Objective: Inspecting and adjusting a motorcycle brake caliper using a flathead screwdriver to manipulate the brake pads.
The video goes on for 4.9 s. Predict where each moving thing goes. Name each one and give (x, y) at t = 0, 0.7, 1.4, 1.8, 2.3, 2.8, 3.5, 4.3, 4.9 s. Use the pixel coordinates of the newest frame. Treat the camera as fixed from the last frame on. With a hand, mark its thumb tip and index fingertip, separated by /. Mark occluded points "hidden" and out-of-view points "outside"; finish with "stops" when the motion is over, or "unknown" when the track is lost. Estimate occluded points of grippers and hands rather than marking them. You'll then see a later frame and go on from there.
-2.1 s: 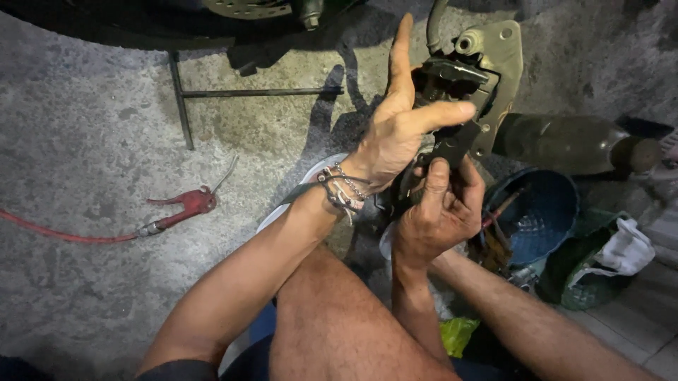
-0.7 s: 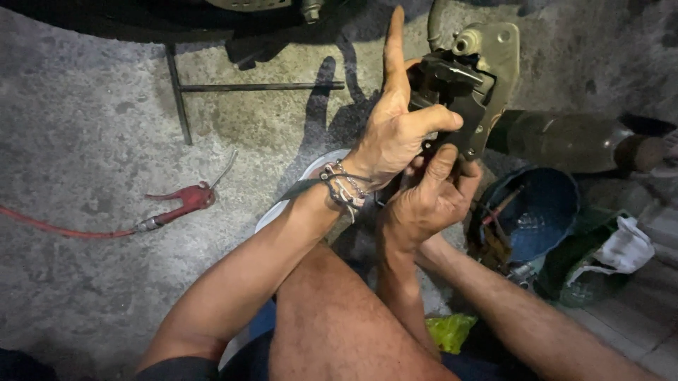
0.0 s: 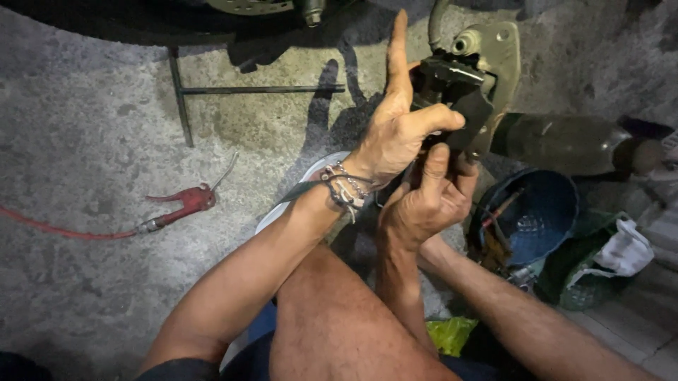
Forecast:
motorcycle brake caliper with metal bracket: (462, 81) (451, 83) (450, 82) (449, 83) (448, 89) (451, 83) (441, 95) (433, 96) (439, 90)
black brake pad: (466, 119) (458, 117) (458, 110) (456, 112) (450, 115) (453, 113) (434, 143) (411, 153) (472, 140)
left hand: (452, 117)/(401, 13) (438, 91)/(383, 8) (474, 120)/outside (470, 119)/(390, 3) (470, 119)/(388, 0) (477, 111)/(421, 4) (449, 115)/(409, 6) (411, 72)/(403, 3) (420, 72)/outside
right hand: (443, 151)/(453, 140) (430, 137)/(444, 121) (433, 139)/(440, 120) (427, 135)/(427, 129) (419, 132)/(431, 137) (432, 135)/(436, 157) (405, 134)/(426, 123) (392, 162)/(411, 175) (479, 147)/(506, 124)

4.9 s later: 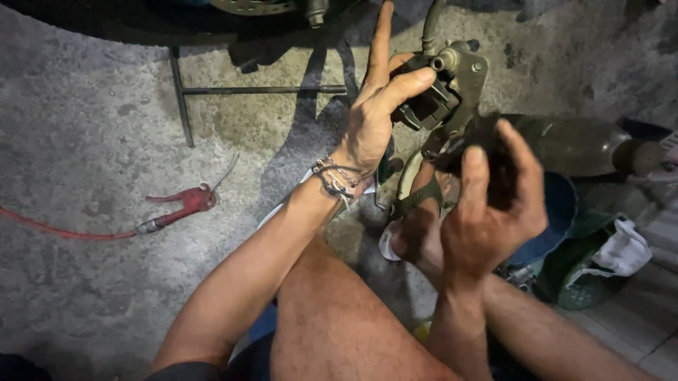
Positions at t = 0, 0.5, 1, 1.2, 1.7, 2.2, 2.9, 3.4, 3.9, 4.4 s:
motorcycle brake caliper with metal bracket: (441, 93) (442, 93) (444, 94) (444, 92) (445, 91) (446, 91) (439, 91) (442, 94) (463, 87) (478, 80)
black brake pad: (474, 143) (467, 112) (460, 117) (458, 114) (462, 118) (476, 131) (462, 110) (464, 110) (521, 176) (461, 170)
left hand: (422, 76)/(390, 2) (426, 74)/(390, 3) (427, 78)/(388, 5) (430, 84)/(390, 5) (442, 105)/(395, 7) (430, 105)/(394, 8) (427, 111)/(391, 9) (429, 106)/(390, 14) (427, 83)/(395, 15) (425, 70)/(409, 11)
right hand: (481, 150)/(507, 128) (472, 110)/(496, 90) (450, 115)/(485, 109) (456, 111)/(485, 113) (459, 116)/(482, 118) (499, 122)/(514, 110) (479, 91)/(494, 64) (473, 107)/(499, 75) (524, 179)/(553, 172) (436, 179)/(492, 155)

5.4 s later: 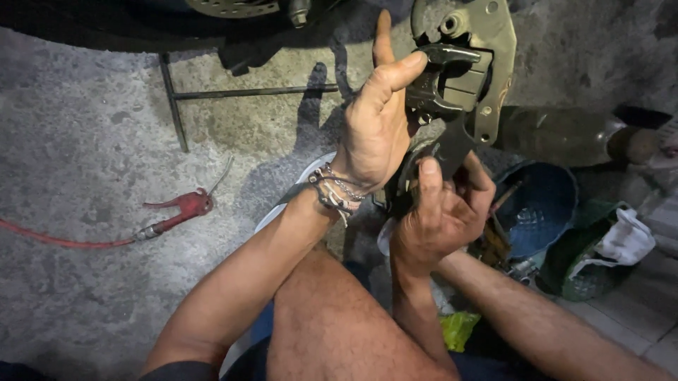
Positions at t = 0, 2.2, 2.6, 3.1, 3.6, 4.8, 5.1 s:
motorcycle brake caliper with metal bracket: (463, 74) (456, 76) (498, 69) (506, 36) (451, 24) (499, 50) (495, 57)
black brake pad: (449, 150) (473, 122) (480, 145) (541, 155) (514, 135) hidden hidden
left hand: (409, 65)/(394, 8) (438, 28)/(437, 51) outside/(450, 30) outside/(459, 6) outside outside (451, 63)/outside
right hand: (430, 162)/(467, 158) (489, 159)/(481, 127) (466, 135)/(488, 131) (540, 155)/(536, 154) (503, 123)/(514, 127) (519, 97)/(590, 42) (532, 104)/(597, 53)

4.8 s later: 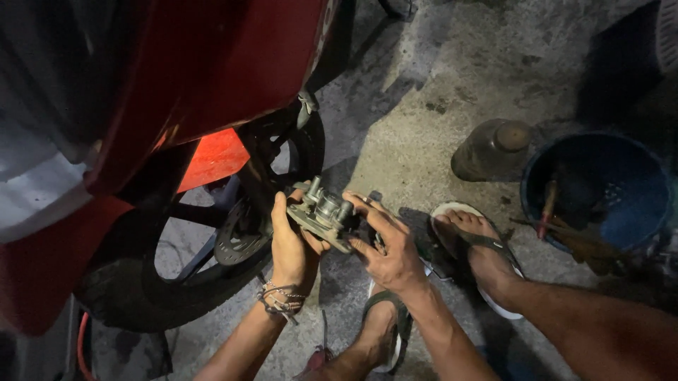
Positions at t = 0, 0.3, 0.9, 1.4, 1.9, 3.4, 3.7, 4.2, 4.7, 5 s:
motorcycle brake caliper with metal bracket: (323, 219) (328, 219) (324, 227) (321, 226) (329, 226) (329, 224) (334, 219) stops
black brake pad: hidden hidden hidden hidden hidden hidden hidden hidden (423, 226) (365, 223)
left hand: (280, 193)/(310, 185) (321, 230)/(296, 191) (321, 231)/(317, 188) (314, 227)/(317, 188) (325, 233)/(318, 181) (324, 221)/(325, 206) (332, 222)/(338, 194) (332, 219)/(333, 210) (351, 226)/(336, 211) (348, 224)/(326, 194)
right hand: (343, 234)/(345, 194) (347, 235)/(349, 198) (341, 245)/(346, 207) (337, 249)/(375, 210) (354, 245)/(355, 225) (336, 244)/(354, 208) (339, 232)/(355, 208) (344, 236)/(357, 238) (414, 254)/(410, 201) (360, 222)/(354, 191)

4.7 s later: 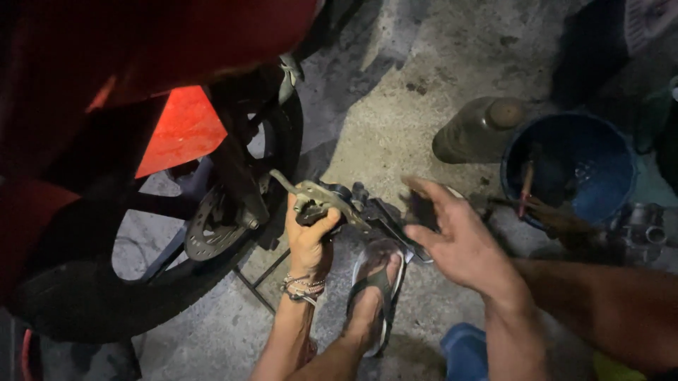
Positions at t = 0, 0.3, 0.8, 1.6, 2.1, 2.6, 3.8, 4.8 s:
black brake pad: (417, 210) (359, 207) (349, 203) (345, 210) (344, 203) (367, 214) (378, 232) (350, 224)
left hand: (338, 212)/(321, 196) (337, 210)/(310, 179) (336, 213)/(303, 174) (332, 219)/(299, 177) (332, 216)/(295, 177) (329, 212)/(291, 176) (329, 214)/(286, 188) (302, 203)/(298, 171)
right hand: (409, 239)/(403, 183) (354, 207)/(346, 173) (337, 202)/(337, 186) (337, 207)/(331, 193) (335, 202)/(331, 186) (357, 221)/(359, 206) (365, 224)/(371, 221) (345, 232)/(357, 237)

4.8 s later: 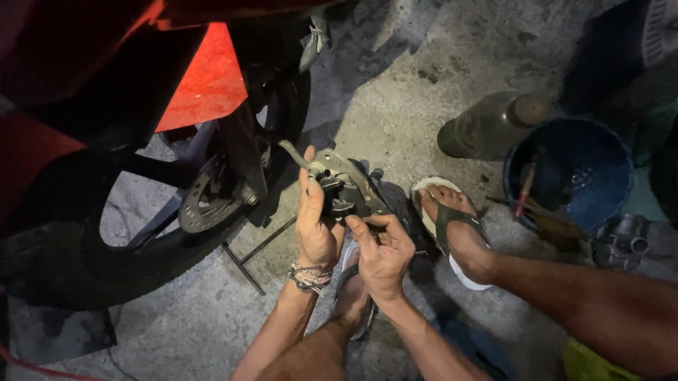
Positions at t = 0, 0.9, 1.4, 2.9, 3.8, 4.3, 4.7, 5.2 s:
black brake pad: (358, 210) (360, 204) (357, 203) (358, 216) (363, 218) (369, 221) (371, 218) (373, 217)
left hand: (313, 183)/(310, 149) (322, 190)/(307, 151) (325, 190)/(302, 151) (358, 197)/(298, 149) (366, 200)/(300, 148) stops
right hand: (353, 218)/(364, 224) (359, 216)/(370, 218) (358, 213)/(367, 219) (361, 226)/(360, 239) (371, 237)/(378, 250) (368, 237)/(377, 250) (367, 237)/(363, 221) (377, 237)/(372, 221)

